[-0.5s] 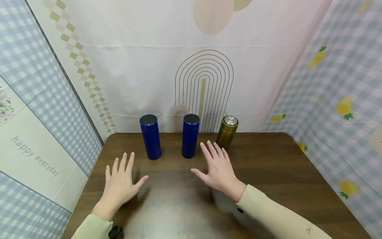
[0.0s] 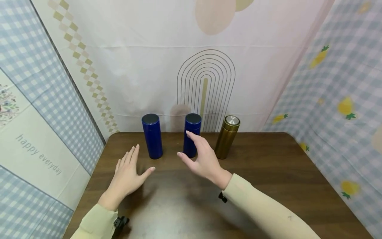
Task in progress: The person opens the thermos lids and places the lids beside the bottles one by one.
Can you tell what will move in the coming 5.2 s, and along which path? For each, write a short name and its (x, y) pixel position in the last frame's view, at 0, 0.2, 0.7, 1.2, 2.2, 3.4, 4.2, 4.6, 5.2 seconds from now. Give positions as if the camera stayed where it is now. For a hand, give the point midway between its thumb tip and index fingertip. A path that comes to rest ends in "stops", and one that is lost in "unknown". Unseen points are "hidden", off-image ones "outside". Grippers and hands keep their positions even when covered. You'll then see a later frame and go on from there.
blue thermos bottle: (154, 142) (154, 142) (154, 142) (154, 141) (163, 151) (160, 172) (162, 172) (164, 170) (165, 170)
blue thermos lid: (150, 121) (150, 121) (150, 121) (151, 121) (164, 135) (191, 165) (195, 166) (196, 165) (198, 169)
left hand: (147, 157) (146, 150) (147, 138) (153, 135) (163, 146) (176, 169) (179, 170) stops
right hand: (184, 143) (174, 137) (162, 124) (155, 121) (165, 134) (190, 161) (193, 165) (194, 163) (195, 166)

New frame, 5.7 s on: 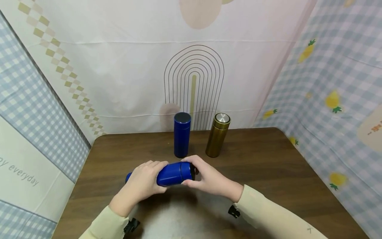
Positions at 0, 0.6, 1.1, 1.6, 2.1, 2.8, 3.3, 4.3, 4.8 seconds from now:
right hand: (184, 171) (185, 166) (184, 169) (187, 165) (184, 167) (184, 166) (186, 163) (186, 167) (183, 168)

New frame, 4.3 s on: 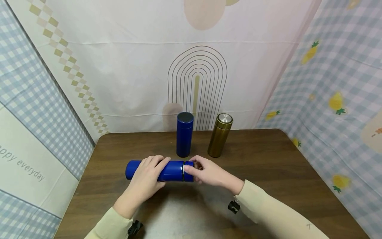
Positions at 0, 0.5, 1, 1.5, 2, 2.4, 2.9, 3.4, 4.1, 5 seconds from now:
blue thermos bottle: (155, 170) (154, 170) (152, 167) (148, 150) (150, 145) (149, 142) stops
blue thermos lid: (189, 171) (189, 168) (194, 164) (187, 166) (172, 173) (166, 174) (163, 175) stops
left hand: (170, 170) (167, 169) (161, 164) (154, 146) (153, 140) (152, 139) (152, 138) (152, 138) (151, 136) (155, 151)
right hand: (188, 166) (186, 167) (191, 163) (184, 165) (172, 173) (166, 173) (163, 176) (163, 176) (164, 176) (196, 150)

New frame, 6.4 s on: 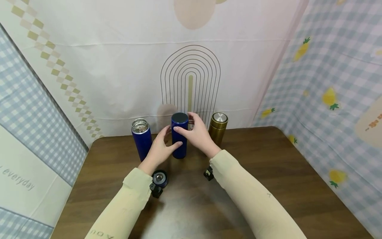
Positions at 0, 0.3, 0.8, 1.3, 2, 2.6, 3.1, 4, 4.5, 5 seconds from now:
blue thermos bottle: (180, 141) (180, 141) (181, 146) (181, 153) (166, 166) (155, 164) (158, 170) stops
blue thermos lid: (180, 120) (180, 120) (181, 127) (194, 139) (192, 154) (192, 162) (191, 164) stops
left hand: (177, 133) (178, 133) (180, 138) (186, 151) (177, 162) (172, 164) (174, 168) stops
right hand: (184, 120) (182, 121) (184, 129) (196, 143) (195, 156) (190, 159) (191, 162) (191, 163) (191, 166) (190, 167)

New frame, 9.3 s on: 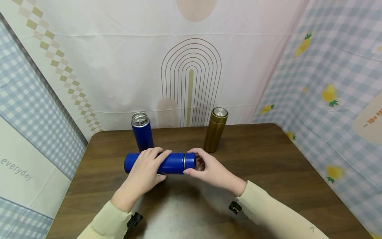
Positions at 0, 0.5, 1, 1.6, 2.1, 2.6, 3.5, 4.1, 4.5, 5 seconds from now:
blue thermos bottle: (155, 163) (155, 164) (155, 163) (156, 160) (168, 147) (175, 137) (180, 134) stops
left hand: (171, 163) (171, 163) (171, 163) (167, 158) (176, 145) (180, 133) (182, 130) stops

